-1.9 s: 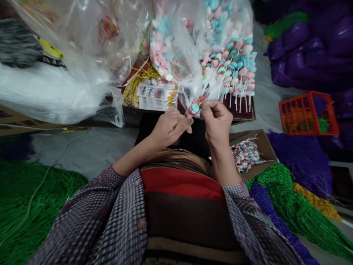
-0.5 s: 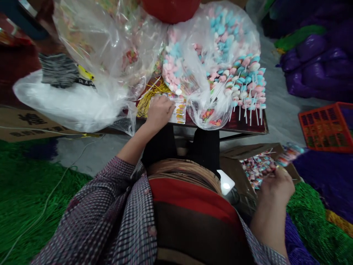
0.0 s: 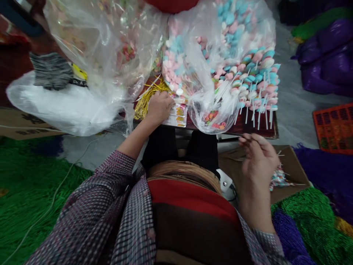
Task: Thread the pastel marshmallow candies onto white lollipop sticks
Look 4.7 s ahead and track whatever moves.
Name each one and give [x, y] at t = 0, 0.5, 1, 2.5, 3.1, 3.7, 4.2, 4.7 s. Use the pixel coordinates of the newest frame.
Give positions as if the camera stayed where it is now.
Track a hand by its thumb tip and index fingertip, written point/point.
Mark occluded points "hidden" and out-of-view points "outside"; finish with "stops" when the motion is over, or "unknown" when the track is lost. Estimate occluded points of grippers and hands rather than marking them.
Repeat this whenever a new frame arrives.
pink-tipped marshmallow skewer: hidden hidden hidden hidden [259, 71] [239, 85] [215, 113] [215, 123]
clear printed candy wrapper: hidden hidden hidden [195, 115] [180, 104] [174, 103] [175, 105] [177, 108]
left hand: [172, 103]/[172, 106] [174, 101]/[172, 103] [173, 93]/[173, 96] [191, 114]/[186, 120] [176, 102]/[174, 115] [171, 100]/[168, 114] [171, 104]/[167, 116] unknown
right hand: [250, 138]/[252, 135] [188, 110]/[185, 109] [187, 113]/[183, 112] [204, 108]/[205, 123] [264, 75]/[264, 77] [256, 106]/[250, 109] [241, 124]/[237, 123] [239, 130]/[238, 127]

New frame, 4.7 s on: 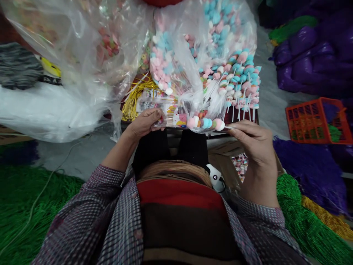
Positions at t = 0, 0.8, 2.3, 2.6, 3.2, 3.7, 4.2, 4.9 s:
pink-tipped marshmallow skewer: [205, 123] [205, 121] [195, 113] [185, 114] [178, 114] [179, 108] [182, 104] [177, 101]
clear printed candy wrapper: [167, 110] [169, 114] [187, 86] [174, 95] [175, 105] [177, 103] [180, 99] [176, 96]
right hand: [227, 130]/[226, 127] [226, 131]/[225, 130] [201, 133]/[194, 131] [194, 135]/[188, 133] [190, 139]/[183, 135] [186, 136]/[182, 138] [192, 131]/[189, 125] [181, 135]/[177, 131]

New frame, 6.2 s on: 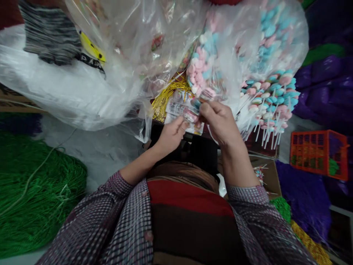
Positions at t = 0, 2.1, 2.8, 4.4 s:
pink-tipped marshmallow skewer: [195, 109] [204, 103] [220, 117] [216, 138]
clear printed candy wrapper: [197, 107] [207, 100] [223, 115] [215, 140]
gold twist tie: hidden [191, 115] [206, 128] hidden
left hand: [192, 121]/[185, 129] [196, 112]/[191, 125] [211, 120]/[205, 139] [221, 132]/[234, 133]
right hand: [196, 104]/[191, 111] [197, 124]/[193, 127] [207, 129]/[209, 132] [218, 113]/[214, 115]

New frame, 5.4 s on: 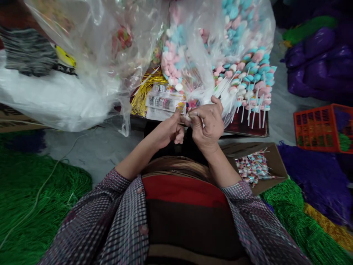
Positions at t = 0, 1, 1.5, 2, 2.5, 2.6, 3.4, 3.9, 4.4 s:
pink-tipped marshmallow skewer: [186, 119] [257, 137] hidden hidden hidden hidden hidden hidden hidden
clear printed candy wrapper: [186, 119] [257, 135] hidden hidden hidden hidden hidden hidden hidden
left hand: [184, 103]/[188, 126] [193, 114]/[194, 113] [176, 98]/[173, 102] [170, 88]/[170, 88] [165, 86]/[165, 87] [171, 90]/[168, 92] [199, 118]/[192, 119] [201, 119]/[186, 123] [200, 115]/[187, 123]
right hand: [189, 116]/[184, 118] [248, 137]/[244, 140] unknown

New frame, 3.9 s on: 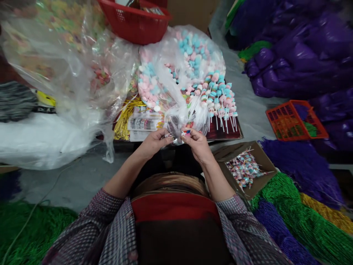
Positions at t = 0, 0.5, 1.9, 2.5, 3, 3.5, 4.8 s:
clear printed candy wrapper: [176, 133] [177, 134] [151, 122] [149, 125] [151, 126] [154, 134] [152, 118]
blue-tipped marshmallow skewer: hidden hidden hidden [197, 119] [188, 132] [187, 140] [177, 131]
left hand: [176, 137]/[167, 141] [176, 133]/[168, 141] [149, 122]/[150, 130] [148, 120]/[150, 130] [150, 124]/[151, 132] [154, 129]/[151, 137] [160, 115]/[165, 117]

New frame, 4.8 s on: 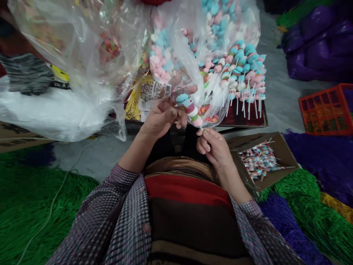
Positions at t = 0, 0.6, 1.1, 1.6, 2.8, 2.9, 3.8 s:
clear printed candy wrapper: [164, 93] [164, 78] [183, 99] [183, 109] [186, 98] [189, 96] [175, 98]
blue-tipped marshmallow skewer: [190, 110] [186, 113] [187, 115] [185, 116] [187, 100] [190, 98] [176, 101]
left hand: [173, 88]/[178, 93] [183, 89]/[180, 92] [204, 110]/[198, 121] [190, 85]/[190, 93] [204, 121]/[191, 139] [204, 124]/[191, 142] [192, 114]/[191, 122]
right hand: [202, 130]/[197, 135] [195, 134]/[190, 137] [194, 134]/[189, 139] [196, 134]/[190, 139] [194, 131]/[190, 120] [193, 131]/[188, 121] [185, 131]/[180, 134]

